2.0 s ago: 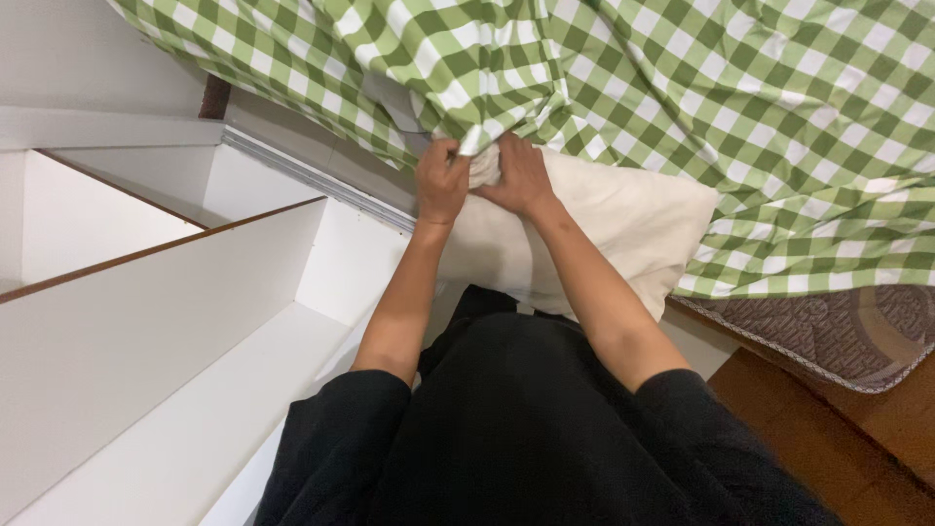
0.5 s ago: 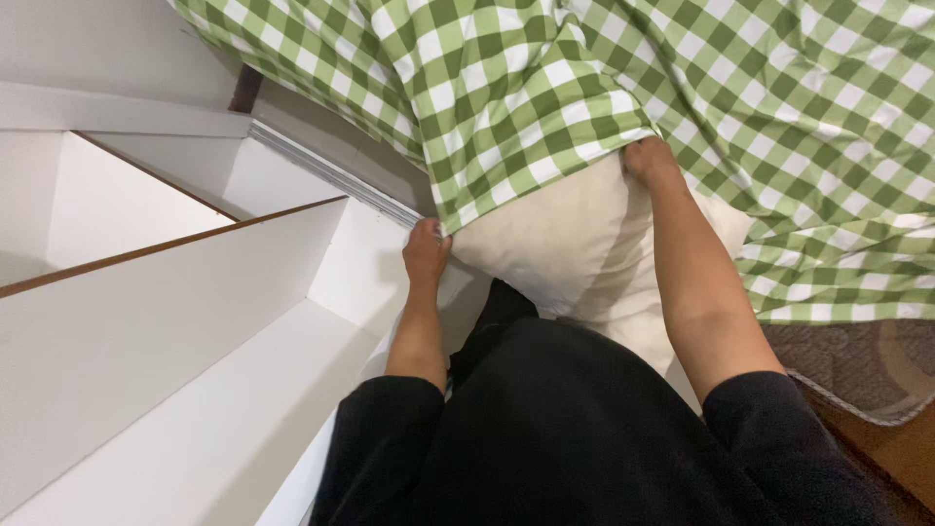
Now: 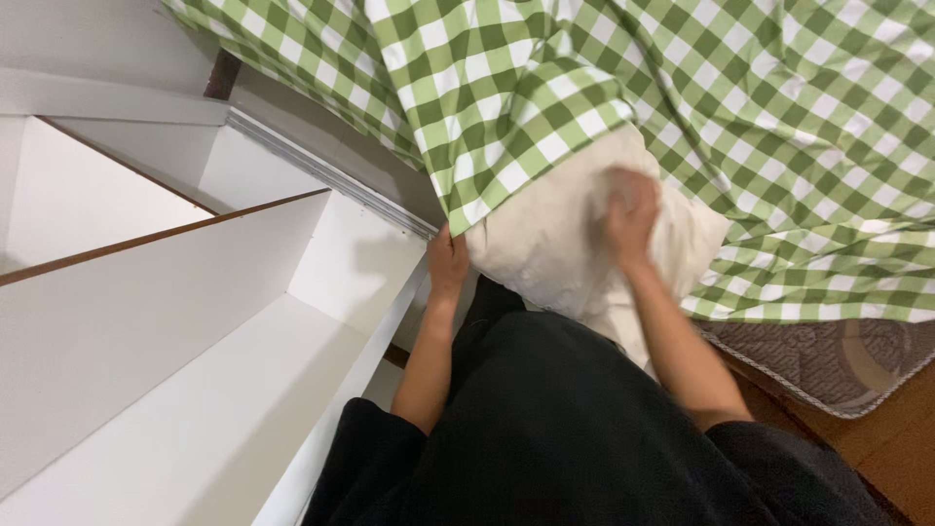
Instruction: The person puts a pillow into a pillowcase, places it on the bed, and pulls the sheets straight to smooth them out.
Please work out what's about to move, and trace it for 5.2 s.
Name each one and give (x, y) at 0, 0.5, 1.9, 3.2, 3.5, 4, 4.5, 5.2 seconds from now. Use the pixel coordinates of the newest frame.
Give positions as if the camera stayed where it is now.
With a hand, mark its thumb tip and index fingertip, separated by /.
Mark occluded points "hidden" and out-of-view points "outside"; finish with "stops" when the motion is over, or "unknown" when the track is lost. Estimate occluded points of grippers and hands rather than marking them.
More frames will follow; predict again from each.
cream pillow: (581, 241) (605, 226) (622, 282) (802, 416) (785, 384) (650, 413) (646, 378) (659, 387)
green checkered pillowcase: (497, 110) (496, 102) (575, 128) outside outside (743, 291) (717, 264) (707, 263)
left hand: (457, 226)/(461, 221) (473, 210)/(469, 208) (538, 265)/(538, 250) outside outside/(930, 249) (628, 292)/(618, 287) (584, 314)/(569, 312) (605, 288)/(609, 291)
right hand: (616, 197)/(613, 177) (502, 225)/(505, 199) (628, 173)/(635, 160) (905, 407)/(845, 376) (803, 380)/(768, 356) (776, 446)/(745, 431) (735, 353)/(737, 341) (733, 372)/(735, 366)

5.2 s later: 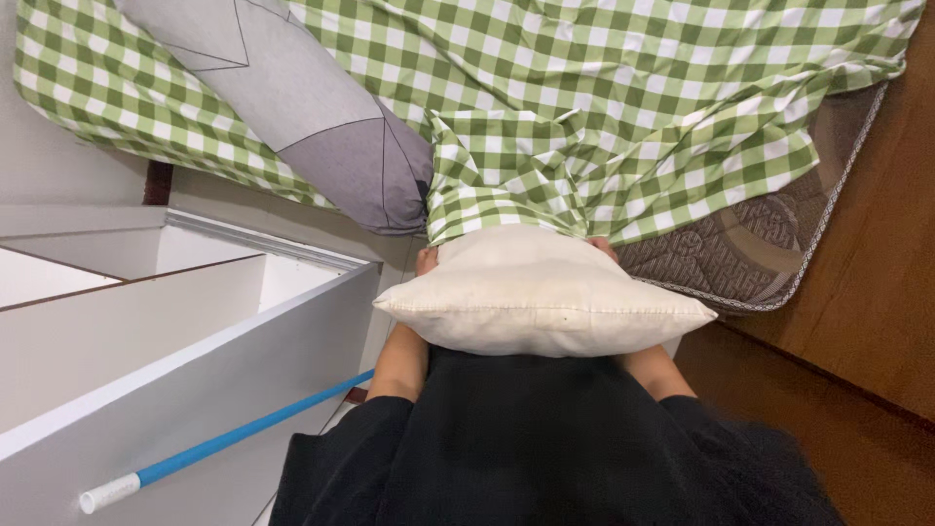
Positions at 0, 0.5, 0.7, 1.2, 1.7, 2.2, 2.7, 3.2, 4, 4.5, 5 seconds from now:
cream pillow: (533, 295) (536, 314) (544, 298) (602, 261) (598, 109) (610, 82) (578, 241) (540, 270) (593, 243) (581, 231) (579, 240)
green checkered pillowcase: (504, 175) (521, 171) (530, 179) (524, 180) (556, 283) (590, 257) (626, 86) (572, 183) (520, 292) (548, 300) (515, 301)
left hand: (442, 235)/(454, 238) (455, 242)/(456, 247) (460, 245)/(456, 249) (477, 244)/(469, 236) (539, 215)/(536, 200) (535, 216)/(538, 201) (485, 196)/(494, 180) (470, 238)/(479, 233) (457, 258)/(450, 260) (470, 245)/(477, 245) (479, 254)/(474, 230)
right hand: (580, 250)/(584, 246) (610, 237)/(616, 235) (611, 251)/(617, 247) (664, 272)/(648, 267) (678, 207)/(667, 186) (766, 199)/(755, 156) (711, 153)/(708, 149) (634, 266)/(638, 252) (664, 304)/(662, 298) (676, 281)/(654, 280) (662, 272)/(663, 267)

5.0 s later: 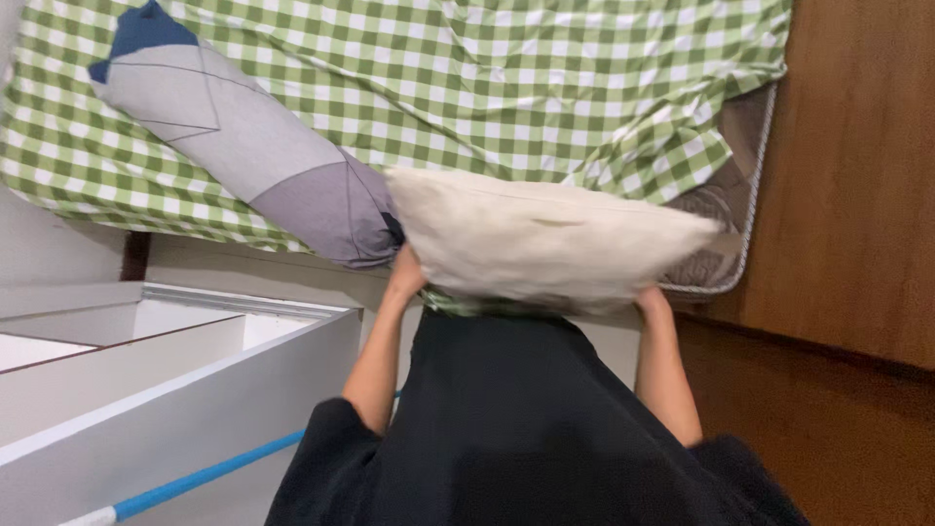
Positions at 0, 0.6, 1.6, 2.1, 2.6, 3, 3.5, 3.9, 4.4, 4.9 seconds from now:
cream pillow: (538, 238) (493, 228) (598, 191) (609, 194) (544, 275) (528, 288) (588, 235) (594, 207) (568, 260) (580, 291)
green checkered pillowcase: (489, 305) (494, 310) (543, 295) (570, 311) (544, 192) (528, 206) (540, 292) (550, 293) (535, 319) (528, 218)
left hand: (447, 263)/(440, 244) (392, 253)/(387, 252) (464, 211)/(474, 209) (509, 244)/(520, 223) (446, 229)/(452, 220) (453, 274)/(443, 258) (478, 242)/(491, 244) (473, 247)/(464, 263) (471, 288)/(473, 288) (479, 305)/(469, 287)
right hand: (619, 256)/(621, 253) (565, 274)/(571, 261) (703, 213)/(697, 201) (683, 210)/(686, 200) (637, 278)/(642, 276) (598, 317)/(597, 317) (631, 295)/(628, 294) (660, 273)/(661, 274) (694, 252)/(696, 227) (478, 292)/(466, 273)

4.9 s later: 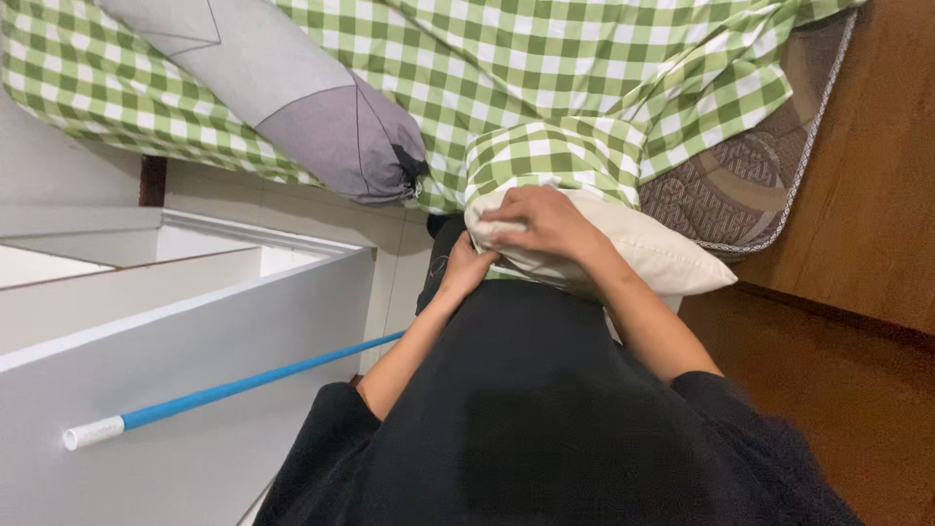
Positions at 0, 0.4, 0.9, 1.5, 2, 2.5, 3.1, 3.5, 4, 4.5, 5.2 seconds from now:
cream pillow: (606, 241) (601, 240) (593, 238) (594, 232) (601, 241) (566, 182) (512, 190) (485, 194) (525, 197) (534, 199) hidden
green checkered pillowcase: (555, 161) (550, 158) (548, 159) (556, 152) (550, 163) (519, 216) (536, 167) (537, 173) (538, 223) (534, 217) (531, 226)
left hand: (497, 253)/(487, 234) (481, 236)/(475, 227) (465, 245)/(459, 222) (488, 246)/(495, 237) (487, 227)/(480, 233) (426, 165)/(426, 170) (523, 225)/(541, 185) (530, 251)/(508, 246) (472, 224)/(464, 204) (439, 219)/(434, 224) (438, 206)/(441, 211)
right hand: (496, 235)/(484, 214) (488, 247)/(482, 239) (484, 240)/(479, 237) (536, 276)/(526, 257) (553, 276)/(551, 251) (587, 260)/(591, 252) (558, 222)/(548, 219) (562, 209)/(549, 196) (592, 220)/(605, 235) (595, 222)/(592, 221) (633, 222)/(631, 218)

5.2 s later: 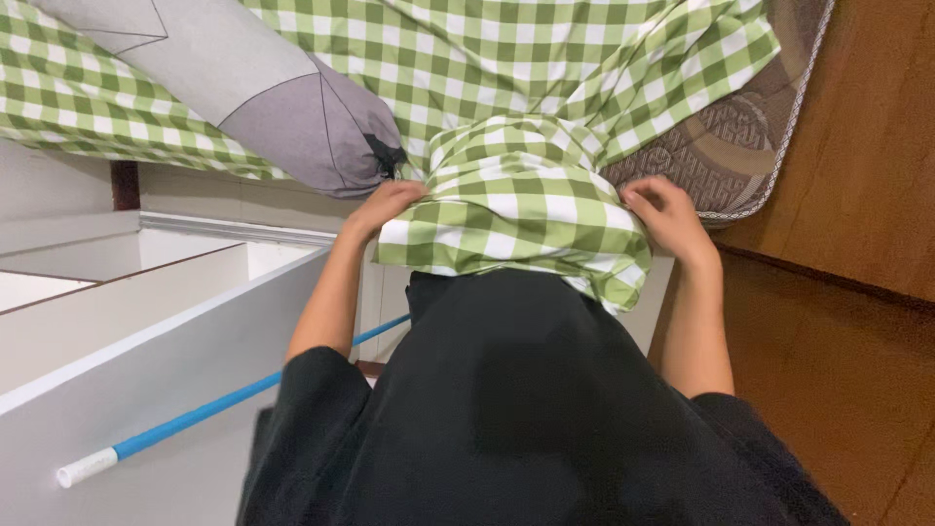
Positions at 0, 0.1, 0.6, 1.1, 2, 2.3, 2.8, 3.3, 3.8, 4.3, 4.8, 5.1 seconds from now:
green checkered pillowcase: (519, 212) (516, 208) (530, 208) (529, 198) (543, 112) (510, 158) (515, 161) (513, 163) (515, 161) (523, 157) (517, 164) (514, 165)
left hand: (421, 196)/(426, 200) (394, 209)/(409, 197) (417, 245)/(401, 230) (415, 238)/(403, 209) (417, 178)/(408, 170) (411, 162)/(405, 155) (402, 215)/(398, 206) (389, 276)/(387, 281) (390, 293)/(390, 307) (415, 256)/(410, 259) (430, 140)/(412, 122) (412, 184)/(440, 186)
right hand: (622, 203)/(621, 199) (652, 228)/(643, 218) (681, 236)/(666, 250) (645, 244)/(648, 216) (637, 179)/(610, 186) (598, 169)/(587, 174) (598, 170)/(589, 178) (597, 171)/(588, 184) (599, 168)/(591, 180) (602, 167)/(596, 176) (598, 181)/(601, 191) (584, 184)/(582, 188)

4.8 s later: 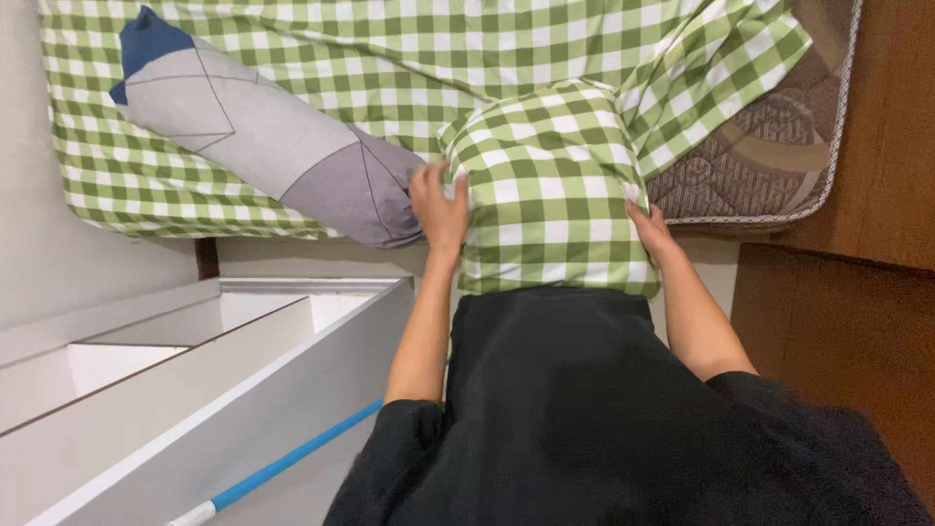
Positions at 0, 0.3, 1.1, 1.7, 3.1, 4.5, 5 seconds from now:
green checkered pillowcase: (548, 190) (544, 189) (535, 83) (543, 178) (216, 167) (245, 164) (122, 139)
left hand: (463, 180)/(445, 166) (447, 218)/(474, 216) (462, 135)/(460, 134) (485, 259)/(468, 227) (86, 244)/(89, 235) (264, 232)/(271, 235) (29, 173)/(53, 176)
right hand: (630, 196)/(635, 204) (617, 200)/(615, 204) (628, 124)/(650, 98) (621, 204)/(624, 195) outside (336, 125)/(356, 133) (146, 45)/(159, 46)

